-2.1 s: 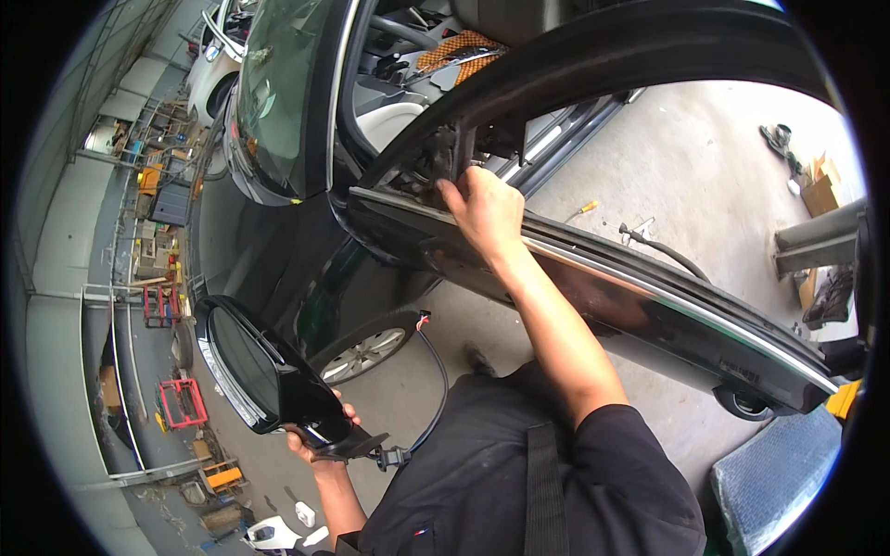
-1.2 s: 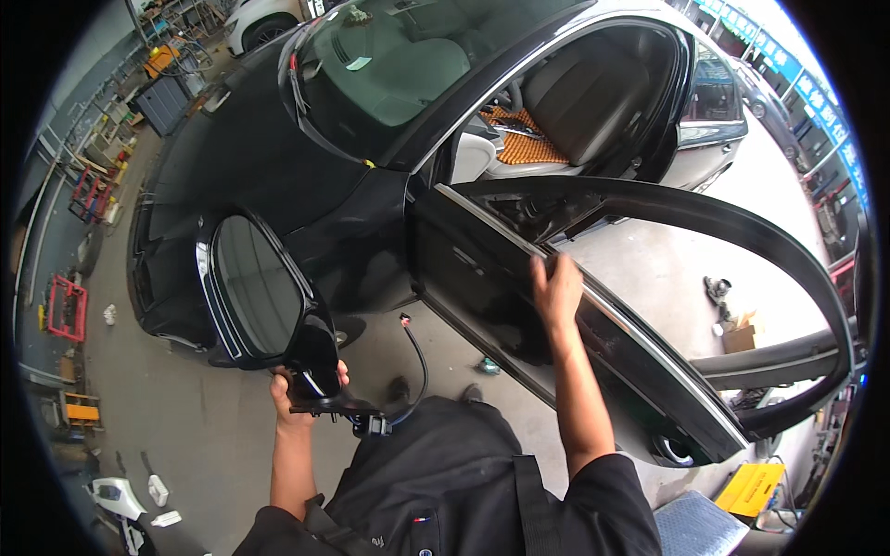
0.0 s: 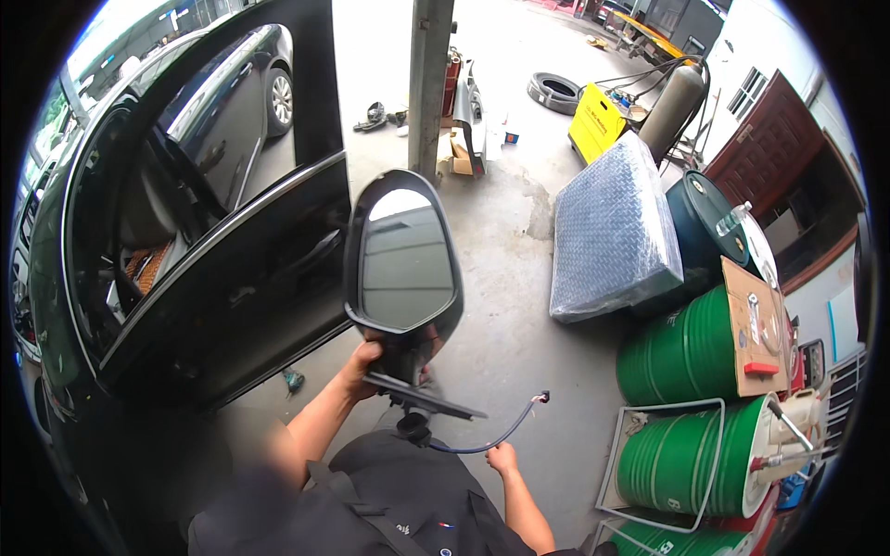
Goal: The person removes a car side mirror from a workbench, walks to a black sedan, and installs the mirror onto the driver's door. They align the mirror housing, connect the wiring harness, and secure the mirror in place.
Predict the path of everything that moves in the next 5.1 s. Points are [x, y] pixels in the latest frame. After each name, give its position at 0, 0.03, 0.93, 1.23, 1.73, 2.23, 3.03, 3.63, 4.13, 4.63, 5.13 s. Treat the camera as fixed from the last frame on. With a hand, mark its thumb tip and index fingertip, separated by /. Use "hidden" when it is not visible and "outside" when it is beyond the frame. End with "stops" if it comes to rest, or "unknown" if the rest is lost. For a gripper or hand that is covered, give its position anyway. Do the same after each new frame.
black car side mirror with cable: [405, 275] [420, 265] [367, 109] [316, 131] [268, 171] [285, 191] [306, 232] [324, 265] [318, 276] [319, 280] [309, 275]
small metal bolt: hidden hidden hidden hidden hidden hidden hidden hidden hidden [203, 311] [265, 284]
left hand: [371, 350]/[415, 335] [393, 332]/[433, 323] [387, 123]/[379, 131] [343, 135]/[343, 145] [286, 167]/[286, 172] [295, 181]/[283, 185] [309, 223]/[305, 237] [323, 258]/[323, 270] [320, 267]/[316, 280] [320, 270]/[318, 284] [309, 268]/[305, 285]
right hand: [481, 447]/[482, 453] [488, 443]/[487, 450] [470, 190]/[478, 196] [377, 151]/[379, 157] [349, 146]/[354, 149] [246, 190]/[250, 188] [203, 322]/[198, 326] [187, 352]/[188, 354] [185, 345]/[185, 345] [203, 308]/[201, 312] [263, 284]/[266, 287]

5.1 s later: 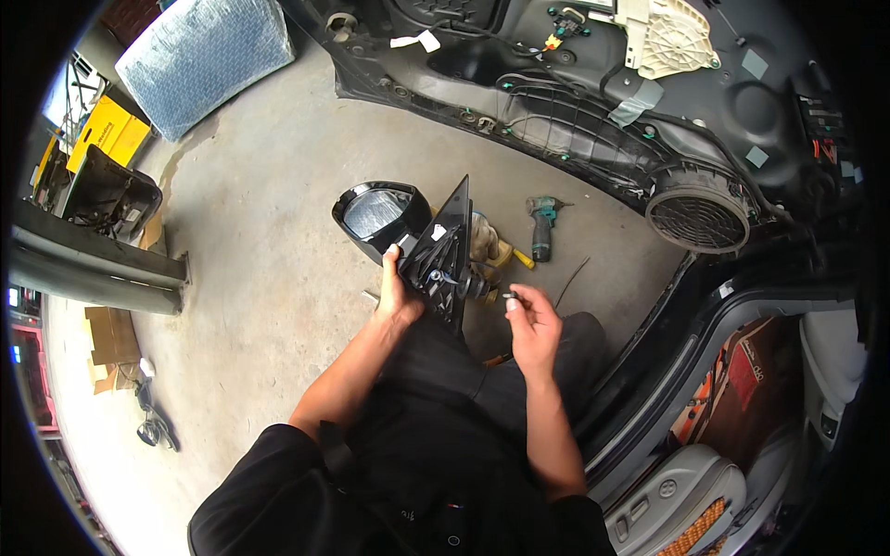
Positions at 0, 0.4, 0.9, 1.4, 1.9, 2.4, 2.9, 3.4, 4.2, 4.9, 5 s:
small metal bolt: [508, 295] [475, 246] [473, 236] stops
left hand: [394, 242]/[434, 244] [402, 242]/[434, 243] [407, 243]/[432, 247] stops
right hand: [510, 301]/[512, 287] [480, 254]/[482, 240] [477, 241]/[479, 229] [474, 241]/[478, 230] [475, 236]/[487, 246] [472, 243]/[482, 238] [471, 239]/[486, 246] stops

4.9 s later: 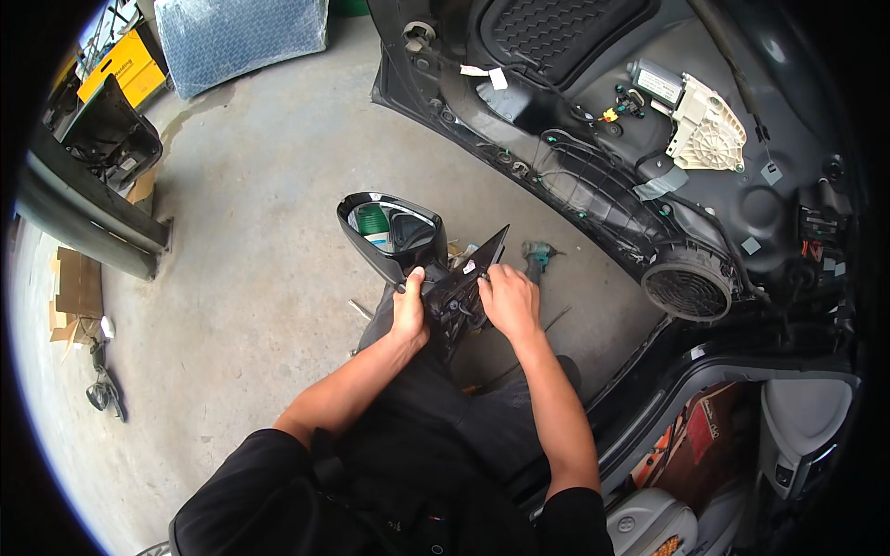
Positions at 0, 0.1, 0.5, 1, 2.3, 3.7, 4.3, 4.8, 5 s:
left hand: [420, 270]/[428, 273] [421, 270]/[429, 273] [422, 271]/[430, 273] [418, 269]/[430, 273] [420, 272]/[428, 271] [410, 255]/[438, 261] [404, 252]/[431, 256] [385, 256]/[413, 256] [390, 262]/[425, 257]
right hand: [482, 271]/[494, 282] [482, 270]/[493, 281] [485, 271]/[494, 282] [482, 281]/[494, 278] [489, 279]/[498, 287] [470, 271]/[482, 277] [469, 271]/[477, 271] [598, 317]/[598, 322] [681, 440]/[671, 449]

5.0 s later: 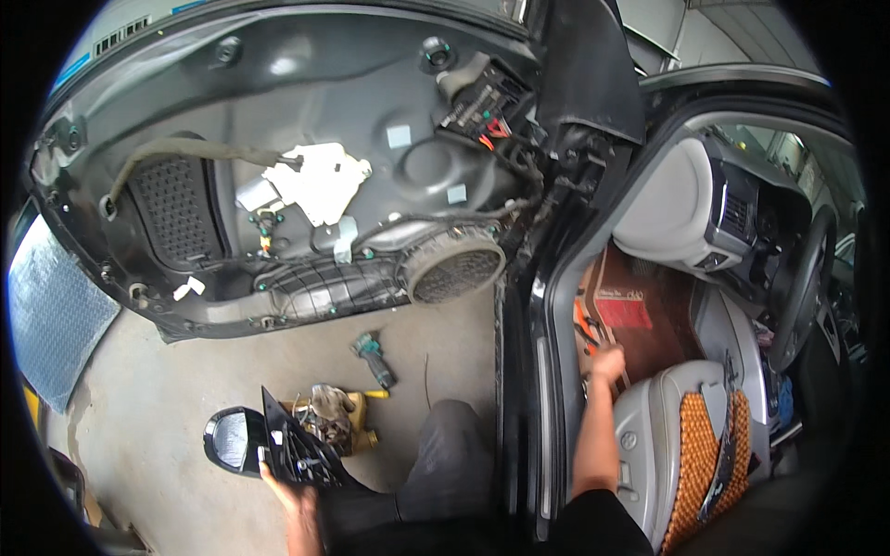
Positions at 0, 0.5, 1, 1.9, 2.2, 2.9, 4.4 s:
black car side mirror with cable: [256, 441] [172, 432] [64, 239] [132, 23] outside outside outside
left hand: [259, 463]/[278, 438] [207, 506]/[250, 443] unknown
right hand: [603, 339]/[605, 351] [490, 346]/[488, 347] [279, 389]/[300, 358] [672, 3]/[655, 8] outside outside [538, 7]/[530, 5]

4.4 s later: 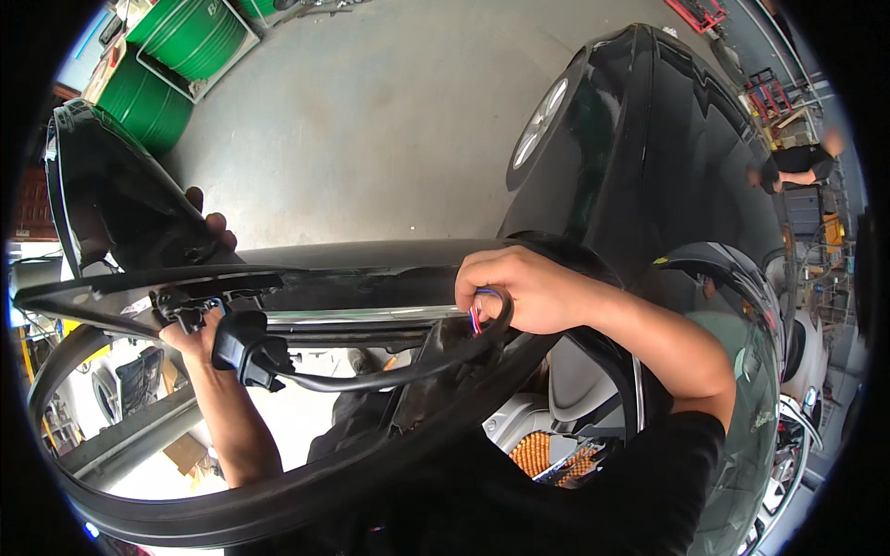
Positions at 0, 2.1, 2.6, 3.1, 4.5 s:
black car side mirror with cable: [132, 215] [129, 143] [154, 151] [151, 157] [305, 129]
left hand: [139, 281]/[194, 191] [119, 216]/[178, 138] [136, 219]/[199, 142] [146, 213]/[203, 150] [320, 221]/[395, 186]
right hand: [484, 306]/[469, 307] [469, 266]/[470, 243] [493, 290]/[494, 270] [532, 349]/[522, 330] [477, 351]/[514, 246]

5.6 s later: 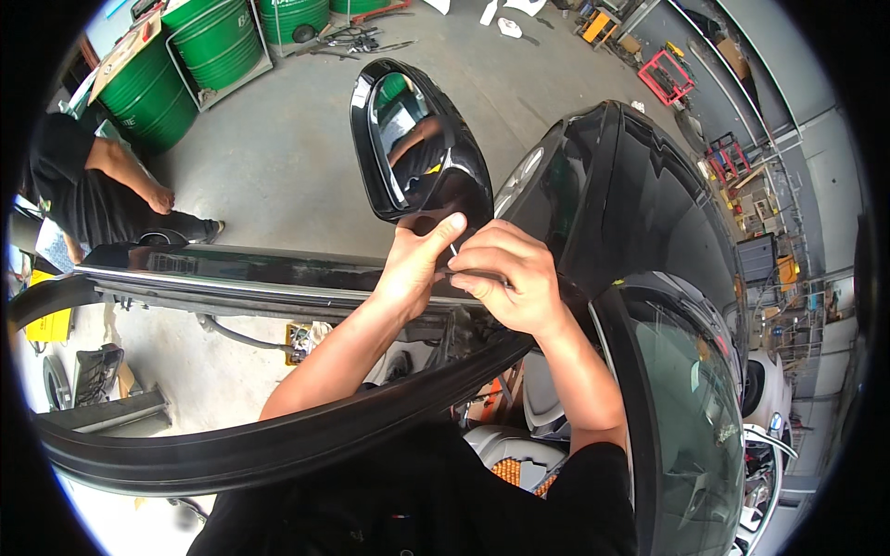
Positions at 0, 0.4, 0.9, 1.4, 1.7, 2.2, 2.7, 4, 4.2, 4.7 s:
black car side mirror with cable: [421, 150] [416, 153] [414, 137] [412, 147] [411, 145] [426, 157] [431, 166] [463, 168] [468, 156] hidden
left hand: [458, 216]/[442, 205] [458, 219]/[446, 206] [451, 197]/[430, 181] [450, 206]/[437, 192] [451, 205]/[442, 191] [465, 214]/[457, 200] [471, 223]/[463, 211] [509, 221]/[490, 203] [514, 216]/[492, 198] [500, 225]/[487, 204]
right hand: [450, 288]/[455, 260] [550, 298]/[553, 296] [514, 308]/[518, 304] [543, 307]/[547, 301] [485, 363]/[479, 361] [470, 378]/[473, 371] [489, 370]/[498, 365] [568, 325]/[573, 316] [576, 274]/[585, 259] [563, 255]/[561, 245]

